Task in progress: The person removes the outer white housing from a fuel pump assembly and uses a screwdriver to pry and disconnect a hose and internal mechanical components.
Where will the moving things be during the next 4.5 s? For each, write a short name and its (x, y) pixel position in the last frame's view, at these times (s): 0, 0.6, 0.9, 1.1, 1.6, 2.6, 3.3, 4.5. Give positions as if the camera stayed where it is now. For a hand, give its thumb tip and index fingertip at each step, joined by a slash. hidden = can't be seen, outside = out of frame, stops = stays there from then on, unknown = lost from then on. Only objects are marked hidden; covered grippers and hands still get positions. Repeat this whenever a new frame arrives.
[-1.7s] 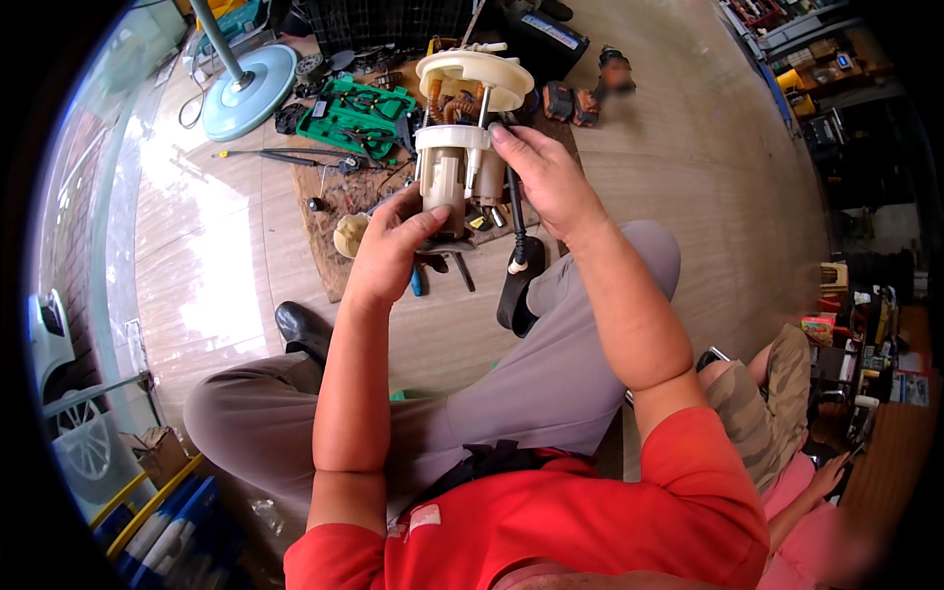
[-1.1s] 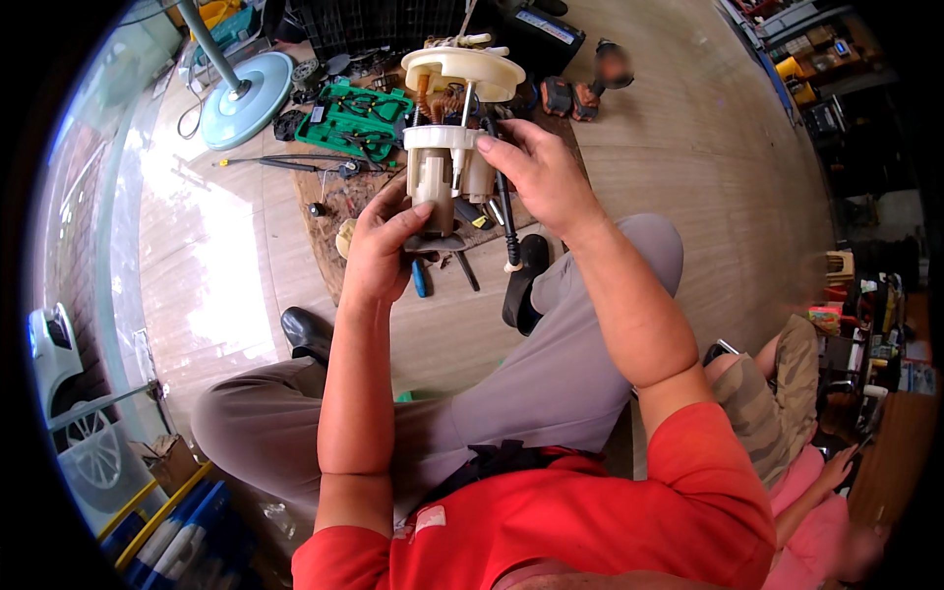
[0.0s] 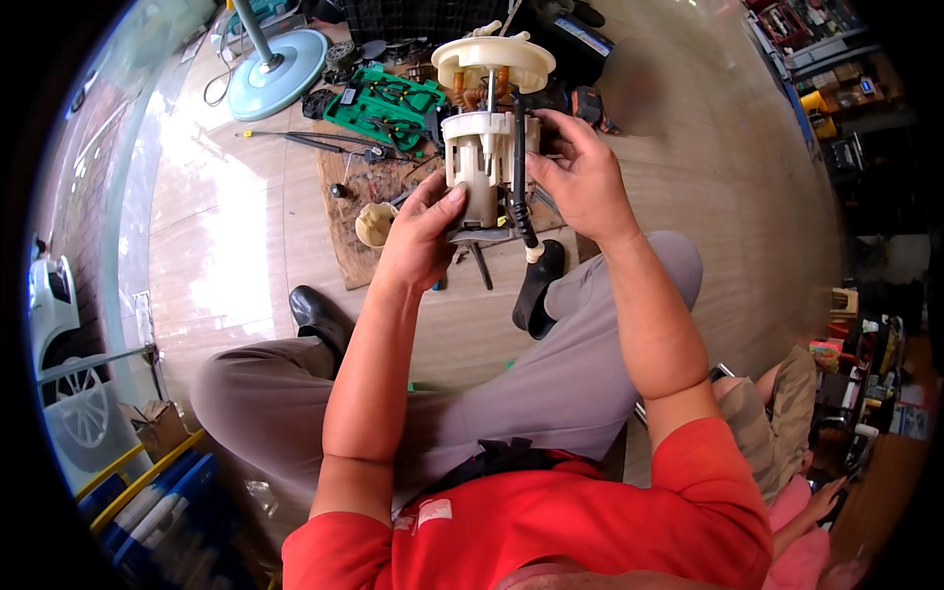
white fuel pump assembly: (488, 130) (476, 130) (473, 136) (458, 135) (395, 134) (380, 132) (395, 149) (416, 127)
left hand: (460, 189)/(473, 166) (465, 193)/(465, 159) (476, 201)/(471, 156) (476, 201)/(462, 155) (450, 180)/(429, 143) (413, 170)/(423, 151) (419, 160)/(440, 151) (425, 152)/(448, 139)
right hand: (521, 158)/(532, 117) (519, 154)/(527, 107) (517, 157)/(522, 112) (512, 163)/(519, 125) (466, 205)/(466, 171) (452, 209)/(466, 186) (477, 199)/(477, 192) (462, 195)/(482, 175)

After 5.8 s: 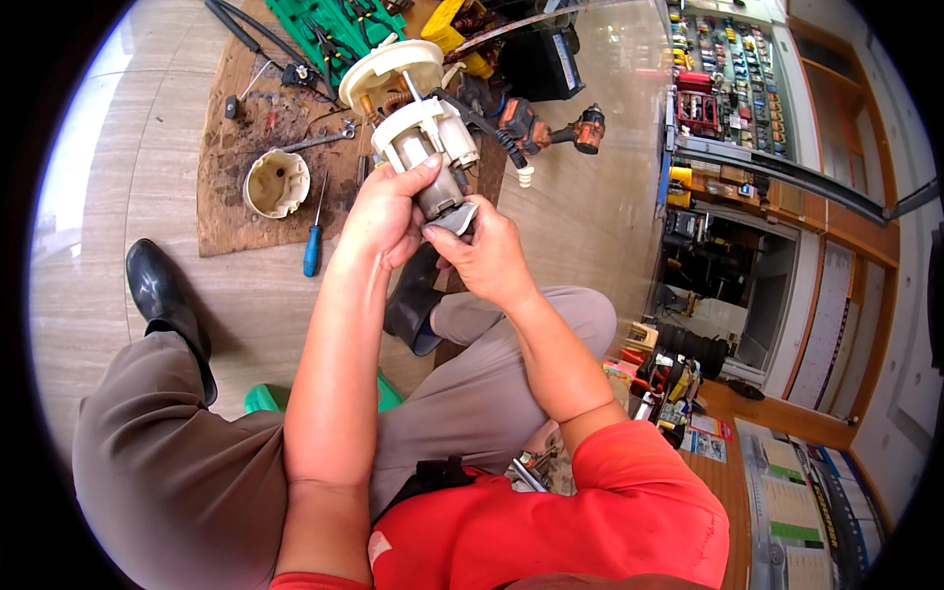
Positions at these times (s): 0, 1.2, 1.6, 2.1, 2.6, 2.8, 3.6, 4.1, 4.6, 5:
white fuel pump assembly: (417, 127) (411, 129) (408, 120) (407, 113) (385, 113) (394, 113) (379, 114) (364, 120) (358, 121) (354, 120)
left hand: (432, 150)/(445, 156) (415, 155)/(438, 154) (413, 156)/(435, 149) (402, 155)/(425, 140) (409, 164)/(419, 136) (424, 180)/(420, 134) (368, 158)/(405, 127) (322, 157)/(375, 111) (309, 166)/(369, 111) (307, 162)/(374, 110)
right hand: (430, 231)/(445, 211) (422, 235)/(442, 214) (416, 231)/(438, 195) (456, 196)/(439, 193) (424, 224)/(443, 188) (439, 206)/(434, 190) (424, 215)/(450, 188) (403, 229)/(451, 181) (422, 223)/(419, 193) (411, 222)/(418, 197)

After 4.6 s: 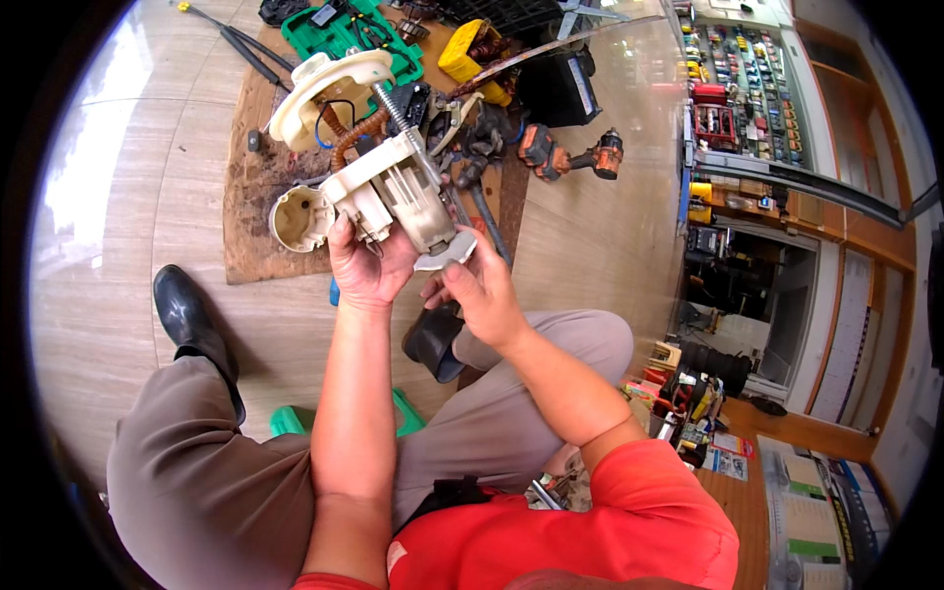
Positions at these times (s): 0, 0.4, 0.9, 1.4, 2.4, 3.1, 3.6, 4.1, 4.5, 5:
white fuel pump assembly: (378, 167) (374, 166) (376, 165) (376, 162) (392, 169) (399, 167) (381, 176) (386, 175) (372, 185) (379, 176)
left hand: (332, 215)/(388, 154) (330, 211)/(393, 153) (387, 215)/(406, 164) (392, 198)/(414, 168) (399, 203)/(415, 175) (417, 203)/(418, 170) (378, 248)/(411, 180) (430, 277)/(446, 201) (446, 256)/(438, 202) (426, 240)/(434, 207)
right hand: (442, 267)/(440, 233) (432, 264)/(439, 238) (430, 265)/(440, 235) (426, 267)/(444, 244) (420, 278)/(427, 269) (423, 274)/(440, 262) (438, 302)/(435, 302) (428, 314)/(425, 301) (423, 306)/(440, 302) (417, 298)/(428, 294)

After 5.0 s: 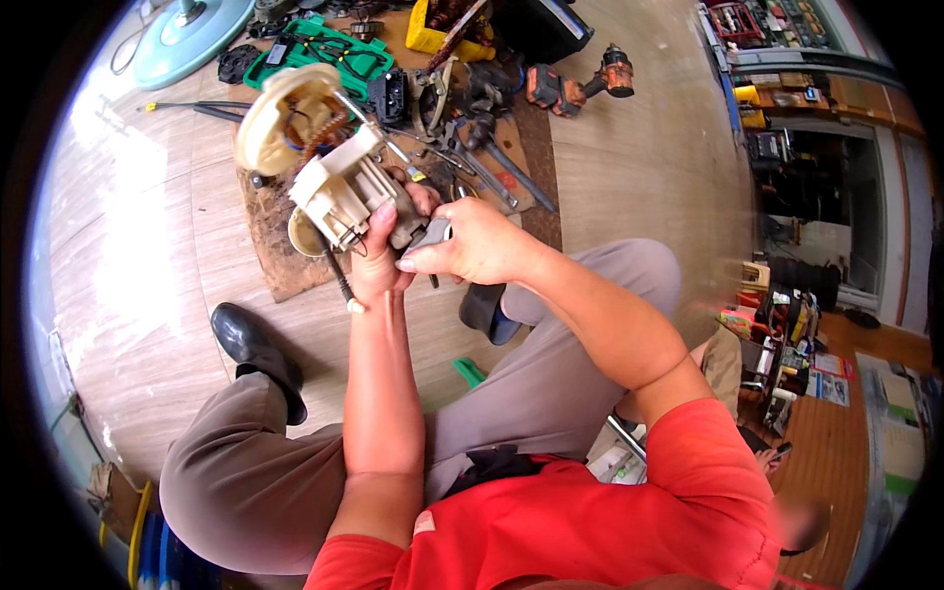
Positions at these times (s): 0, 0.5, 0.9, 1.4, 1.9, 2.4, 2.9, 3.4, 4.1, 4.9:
white fuel pump assembly: (335, 171) (333, 170) (326, 175) (347, 157) (407, 137) (350, 153) (348, 156) (370, 152) (345, 150) (323, 171)
left hand: (388, 210)/(401, 177) (370, 213)/(400, 171) (356, 241)/(398, 172) (332, 227)/(424, 165) (426, 191)/(452, 175) (345, 209)/(420, 166) (340, 202)/(397, 160) (358, 203)/(413, 158) (380, 183)/(400, 157) (353, 197)/(405, 181)
right hand: (408, 267)/(426, 260) (433, 262)/(438, 214) (424, 273)/(431, 241) (434, 259)/(436, 241) (469, 231)/(463, 217) (435, 266)/(425, 257) (429, 259)/(427, 248) (432, 228)/(416, 238) (428, 217)/(434, 195) (401, 233)/(413, 208)

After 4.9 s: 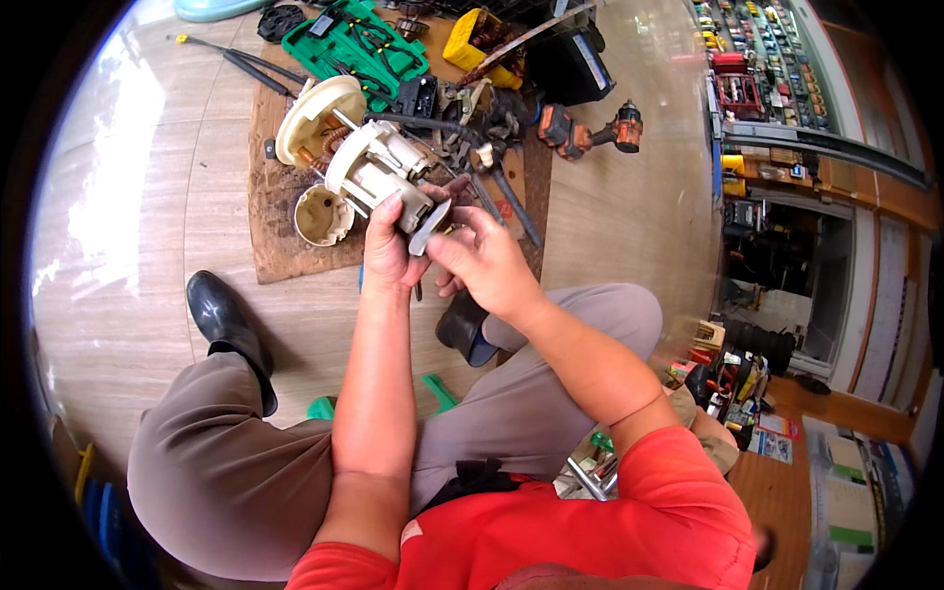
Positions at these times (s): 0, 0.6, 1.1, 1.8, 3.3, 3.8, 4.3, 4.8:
white fuel pump assembly: (364, 159) (387, 157) (395, 156) (397, 156) (382, 145) (417, 147) (424, 148) (439, 147)
blue-handled screwdriver: (361, 276) (361, 276) (361, 276) (361, 276) (528, 237) (648, 293) (497, 197) (519, 217)
left hand: (389, 194)/(441, 191) (381, 204)/(442, 214) (382, 199)/(443, 206) (390, 196)/(445, 216) (360, 186)/(420, 205) (403, 186)/(452, 199) (424, 183)/(466, 195) (440, 186)/(476, 197)
right hand: (432, 241)/(441, 219) (432, 250)/(442, 226) (437, 251)/(444, 223) (434, 249)/(439, 225) (551, 222)/(529, 197) (716, 290)/(635, 238) (533, 232)/(533, 220) (507, 240)/(523, 231)

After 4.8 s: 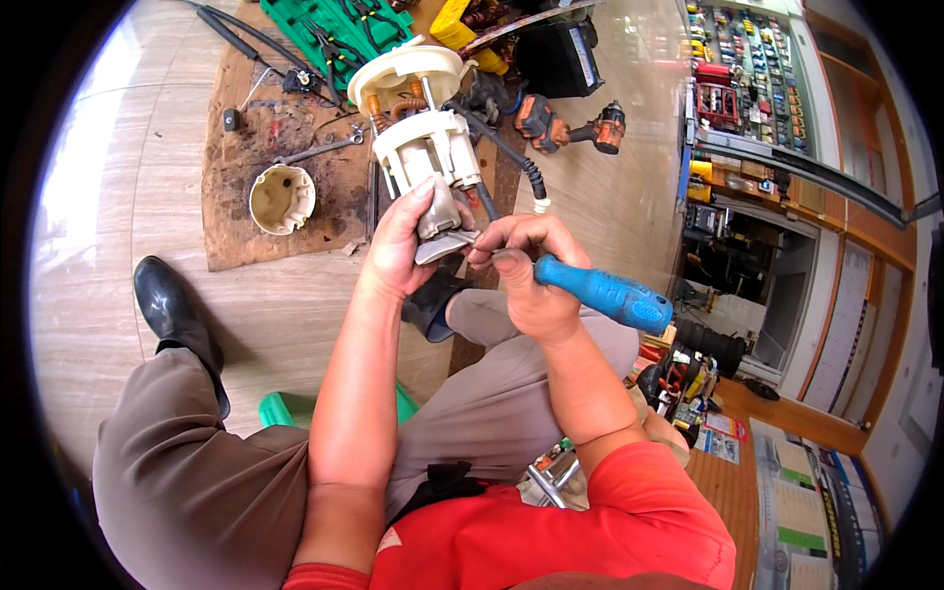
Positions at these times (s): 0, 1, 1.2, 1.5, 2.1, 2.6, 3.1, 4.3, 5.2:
blue-handled screwdriver: (552, 271) (545, 282) (551, 280) (550, 278) (561, 268) (571, 287) (550, 295) (563, 275) (525, 288)
right hand: (496, 259)/(510, 245) (474, 265)/(484, 259) (484, 255)/(485, 256) (485, 249)/(484, 257) (477, 229)/(473, 245) (481, 260)/(486, 255) (474, 298)/(493, 276) (626, 342)/(590, 288) (518, 332)/(537, 301)

